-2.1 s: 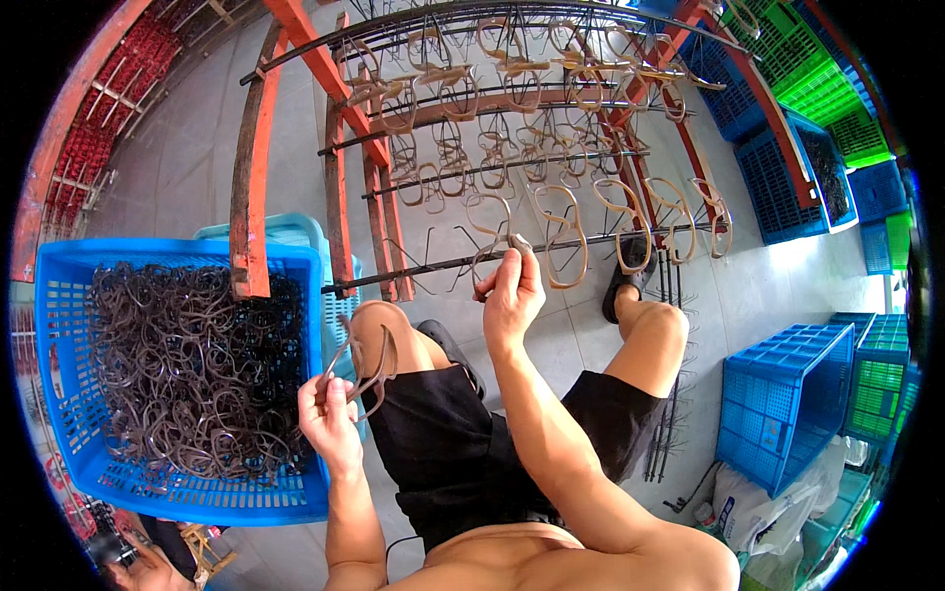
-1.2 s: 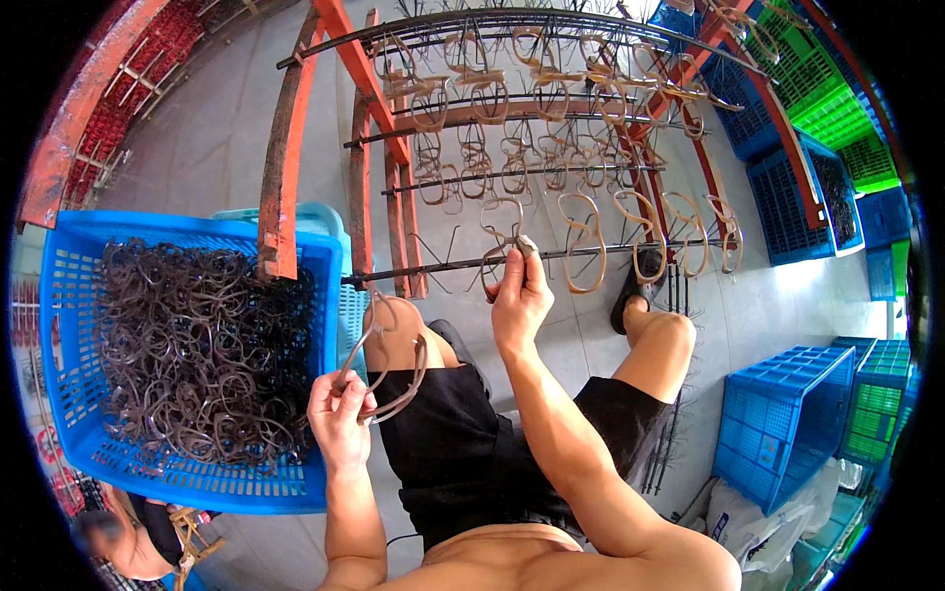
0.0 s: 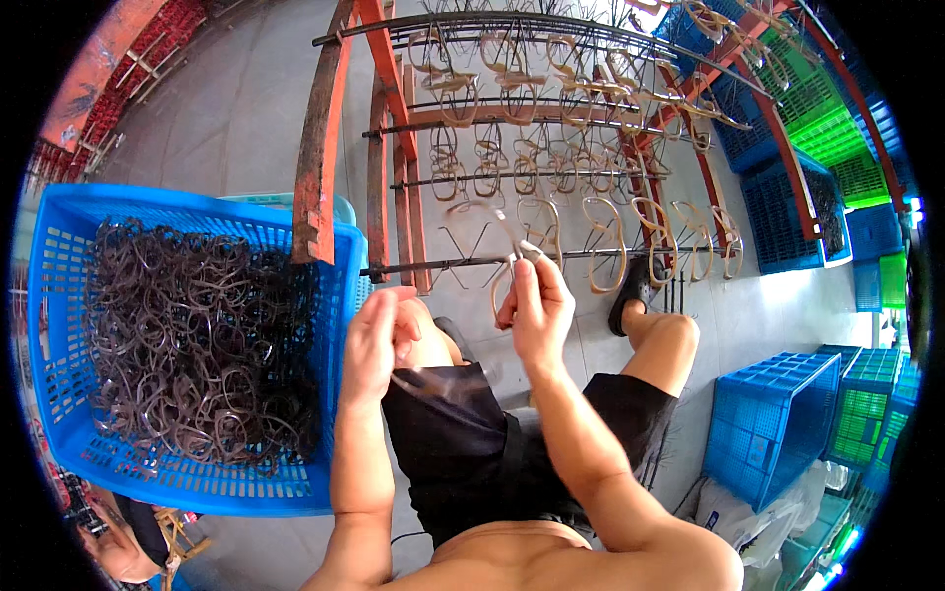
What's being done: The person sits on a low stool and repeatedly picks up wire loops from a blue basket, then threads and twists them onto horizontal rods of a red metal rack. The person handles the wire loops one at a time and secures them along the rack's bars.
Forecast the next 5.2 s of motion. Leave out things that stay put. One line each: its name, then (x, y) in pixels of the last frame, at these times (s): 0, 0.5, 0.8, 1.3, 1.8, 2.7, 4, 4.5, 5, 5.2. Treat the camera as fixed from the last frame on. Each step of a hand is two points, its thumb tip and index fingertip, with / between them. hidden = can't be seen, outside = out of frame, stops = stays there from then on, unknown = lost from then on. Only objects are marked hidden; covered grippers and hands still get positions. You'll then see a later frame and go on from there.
brown eyeglass frame: (495, 263) (477, 255) (472, 253) (452, 255) (470, 252) hidden hidden (461, 274) stops
brown eyeglass frame: (447, 365) (440, 345) (437, 341) (431, 338) (449, 338) (506, 344) (750, 271) (699, 244) stops
left hand: (406, 305)/(420, 301) (442, 277)/(448, 270) (443, 276)/(448, 273) (440, 273)/(443, 274) (448, 268)/(455, 280) (417, 351)/(435, 360) (299, 401)/(295, 393) (224, 369)/(222, 367) (258, 355)/(252, 338) (263, 350)/(256, 337)
right hand: (514, 265)/(505, 267) (495, 258)/(492, 252) (494, 254)/(490, 247) (459, 267)/(467, 246) (479, 259)/(477, 258) (493, 370)/(491, 337) (765, 284)/(759, 276) (724, 246)/(718, 242) stops

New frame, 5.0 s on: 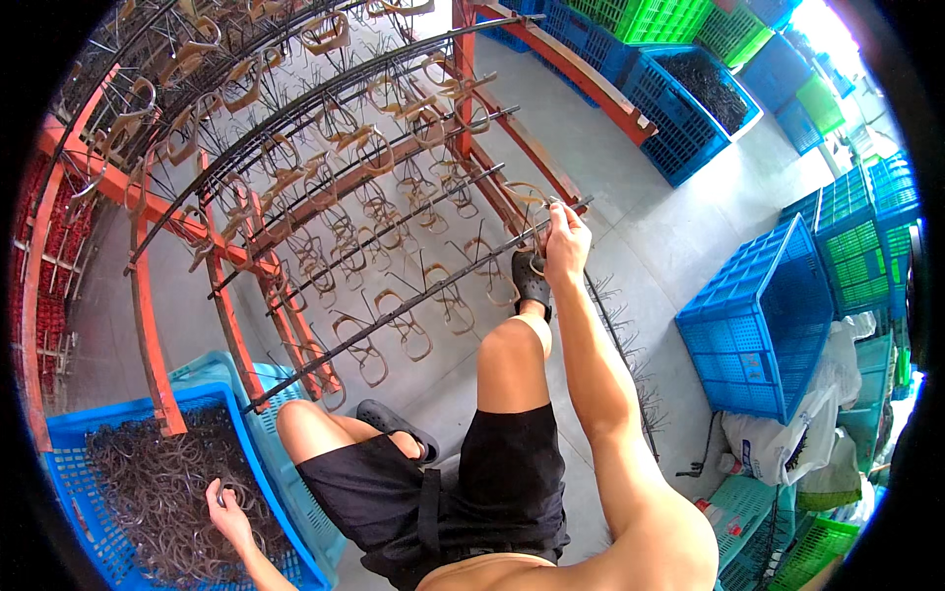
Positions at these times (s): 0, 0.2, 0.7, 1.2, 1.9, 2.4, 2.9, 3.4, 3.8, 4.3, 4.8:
brown eyeglass frame: hidden hidden hidden hidden (229, 468) (321, 448) (409, 319) (488, 249) (481, 242) (473, 253) (475, 248)
brown eyeglass frame: hidden hidden hidden hidden (259, 499) (349, 500) (367, 457) (358, 458) (347, 446) (347, 417) (335, 418)
brown eyeglass frame: hidden hidden hidden hidden hidden (304, 458) (333, 447) (317, 452) (313, 452) (327, 457) (320, 448)
left hand: (223, 491)/(215, 480) (226, 487)/(218, 478) (222, 480)/(215, 473) (198, 487)/(192, 477) (208, 501)/(206, 483) (305, 461)/(309, 439) (328, 443)/(341, 440) (308, 446)/(301, 424) (305, 445)/(305, 430) (304, 447)/(303, 423) (304, 445)/(320, 438)
right hand: (559, 204)/(547, 208) (558, 205)/(548, 207) (557, 209)/(548, 208) (538, 219)/(532, 215) (428, 290)/(439, 261) (331, 446)/(320, 430) (430, 333)/(429, 326) (515, 240)/(504, 239) (510, 235)/(498, 237) (480, 244)/(479, 241) (489, 238)/(485, 239)

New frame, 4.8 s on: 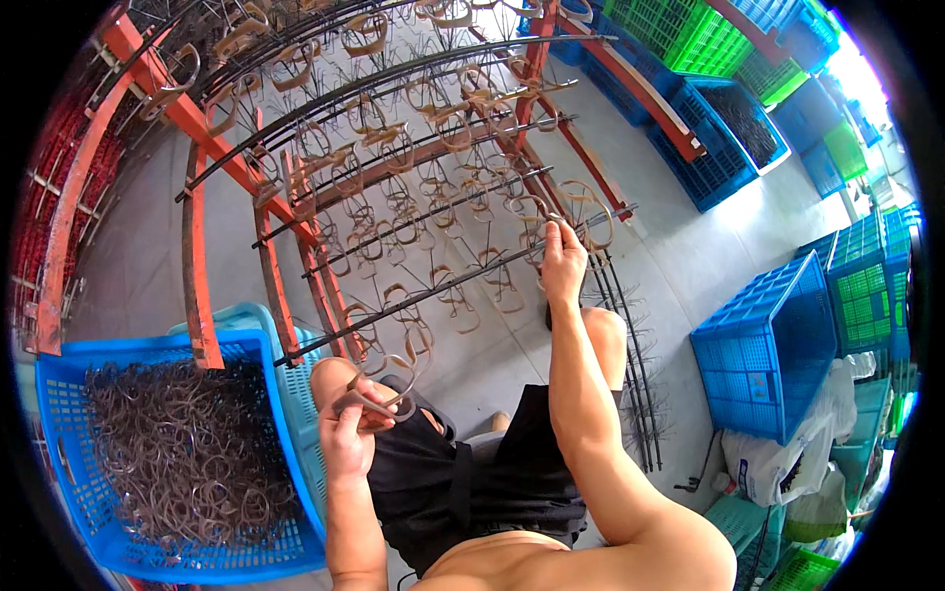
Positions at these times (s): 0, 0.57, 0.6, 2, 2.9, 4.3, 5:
brown eyeglass frame: (390, 372) (420, 321) (418, 315) (495, 251) (481, 261) hidden (485, 256)
brown eyeglass frame: (369, 402) (417, 390) (417, 390) (398, 404) (402, 410) (429, 330) (440, 279)
left hand: (352, 397)/(370, 392) (419, 407)/(419, 383) (418, 405)/(419, 381) (392, 406)/(395, 389) (409, 414)/(413, 403) (278, 391)/(279, 387) (259, 417)/(255, 418)
right hand: (552, 225)/(546, 226) (437, 335)/(426, 324) (445, 326)/(435, 316) (523, 252)/(511, 254) (496, 265)/(494, 256) (452, 326)/(445, 327) (467, 274)/(460, 275)

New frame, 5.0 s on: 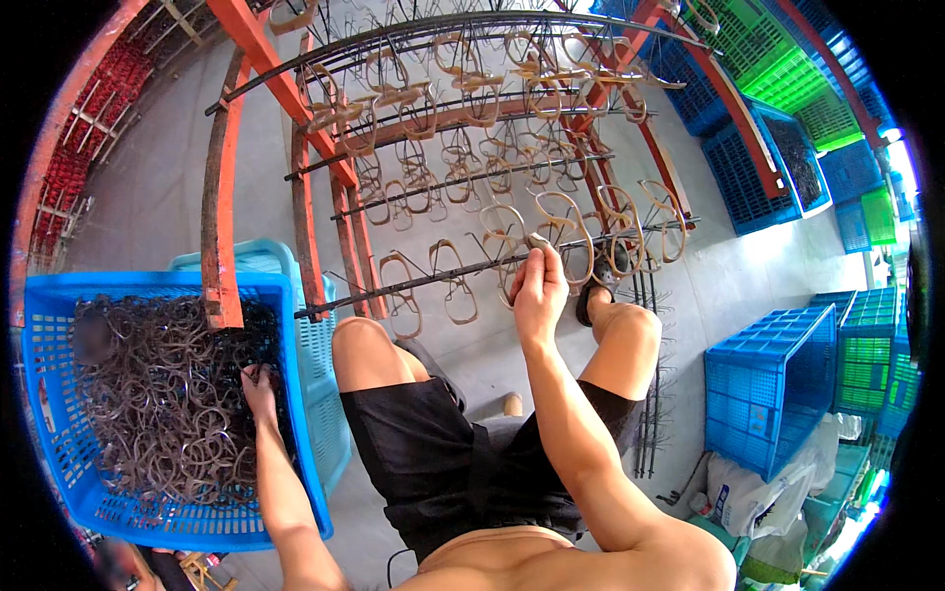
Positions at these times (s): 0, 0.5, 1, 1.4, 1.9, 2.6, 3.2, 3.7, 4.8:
brown eyeglass frame: (508, 253) (495, 252) (490, 251) stops
brown eyeglass frame: hidden (257, 377) (261, 379) (262, 382) (272, 397) (467, 263) (437, 265) (410, 268) (412, 281)
brown eyeglass frame: hidden hidden hidden hidden hidden hidden (260, 360) (262, 362) (361, 330)
brown eyeglass frame: hidden hidden hidden hidden hidden hidden hidden (272, 387) (312, 423)
left hand: (261, 365)/(257, 366) (264, 380)/(262, 384) (258, 388)/(264, 387) (252, 387)/(263, 382) (265, 412)/(273, 407) (274, 351)/(268, 328) (254, 364)/(250, 352) (254, 380)/(260, 375) (315, 400)/(325, 377)
right hand: (534, 251)/(525, 251) (515, 253)/(506, 257) (504, 253)/(507, 242) (499, 255)/(497, 246) (488, 284)/(506, 257) (488, 275)/(485, 258) (462, 266)/(452, 262) (428, 271)/(431, 257) (396, 333)/(389, 336)

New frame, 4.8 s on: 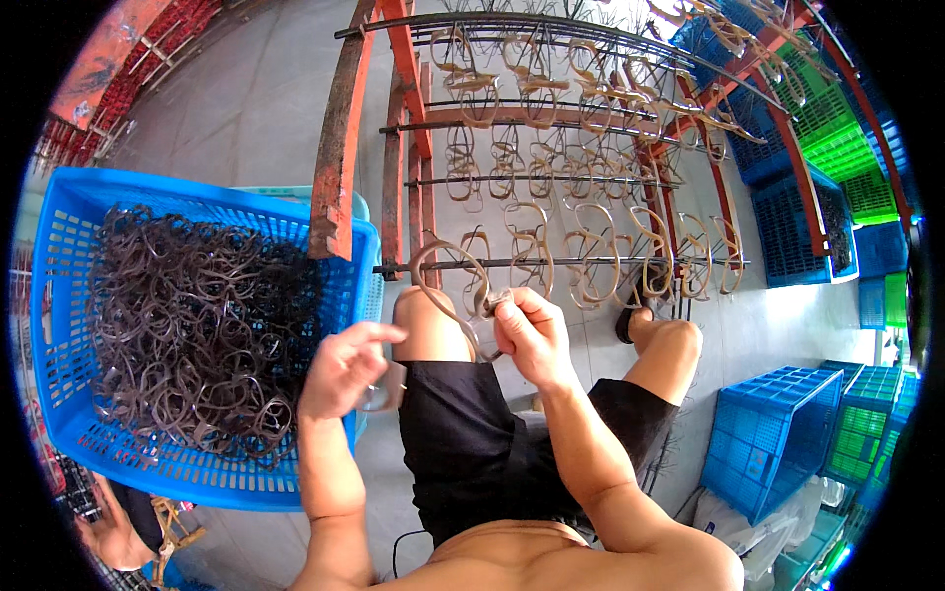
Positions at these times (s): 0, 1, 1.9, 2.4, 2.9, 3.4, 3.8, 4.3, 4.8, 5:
black pronged metal rod: (569, 262) (562, 262) (563, 262) (564, 262) (569, 260) (544, 258) (655, 259) (737, 62) (732, 41) (725, 17)
brown eyeglass frame: (461, 295) (471, 252) (444, 256) (436, 257) (442, 271) (442, 271) hidden hidden hidden hidden
brown eyeglass frame: (384, 384) (412, 341) (418, 336) (426, 337) (422, 335) (400, 304) (499, 393) (430, 139) (224, 235) (281, 299)
left hand: (399, 359)/(405, 338) (406, 287)/(413, 294) (428, 272)/(432, 272) (423, 272)/(427, 275) (418, 271)/(423, 277) (391, 266)/(409, 263) (468, 288)/(517, 256) outside (100, 63)/outside (82, 164)/(165, 57)
right hand: (495, 306)/(483, 307) (486, 263)/(484, 260) (462, 263)/(456, 255) (454, 266)/(452, 256) (561, 365)/(562, 343) (694, 267)/(705, 251) (828, 328)/(841, 317) (902, 253)/(908, 235) (887, 189)/(893, 181) unknown

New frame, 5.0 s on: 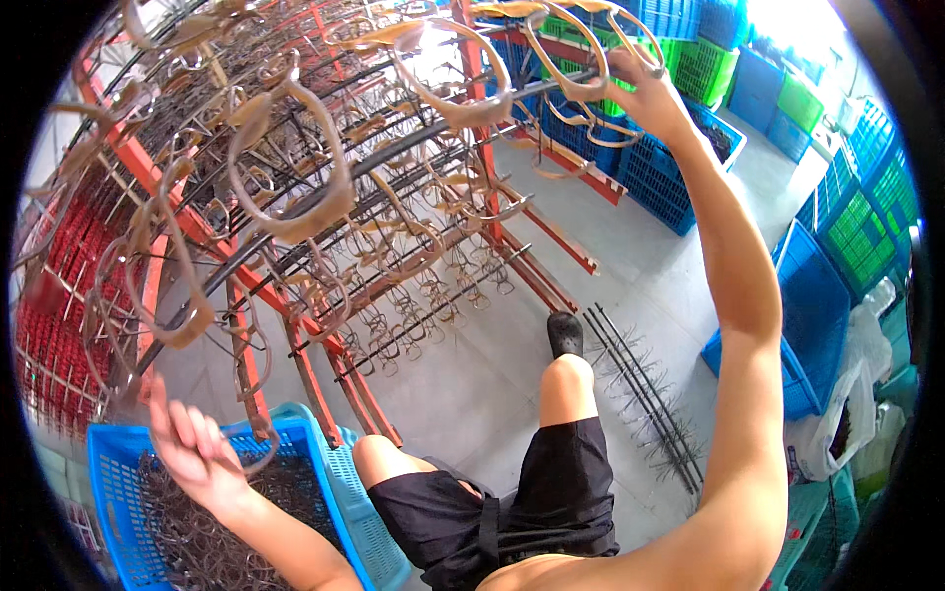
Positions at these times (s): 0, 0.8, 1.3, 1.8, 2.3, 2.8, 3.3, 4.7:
black pronged metal rod: (362, 165) hidden hidden (297, 171) stops
black pronged metal rod: hidden (623, 404) (640, 417) (666, 381) (712, 395) (529, 341) (481, 343) (476, 353)
brown eyeglass frame: (236, 446) (483, 398) (468, 407) (461, 455) (501, 454) (411, 425) (393, 430) (542, 331)
left hand: (153, 410)/(163, 373) (473, 366)/(487, 366) (457, 358)/(466, 354) (441, 402)/(455, 393) (515, 401)/(536, 387) (369, 382)/(390, 377) (366, 407)/(382, 407) (328, 518)/(325, 514)
right hand: (605, 84)/(616, 62) (673, 460)/(687, 463) (692, 460)/(702, 479) (724, 470)/(717, 488) (817, 478)/(811, 501) (760, 234)/(762, 243) (588, 249)/(595, 251) (566, 316)/(565, 322)

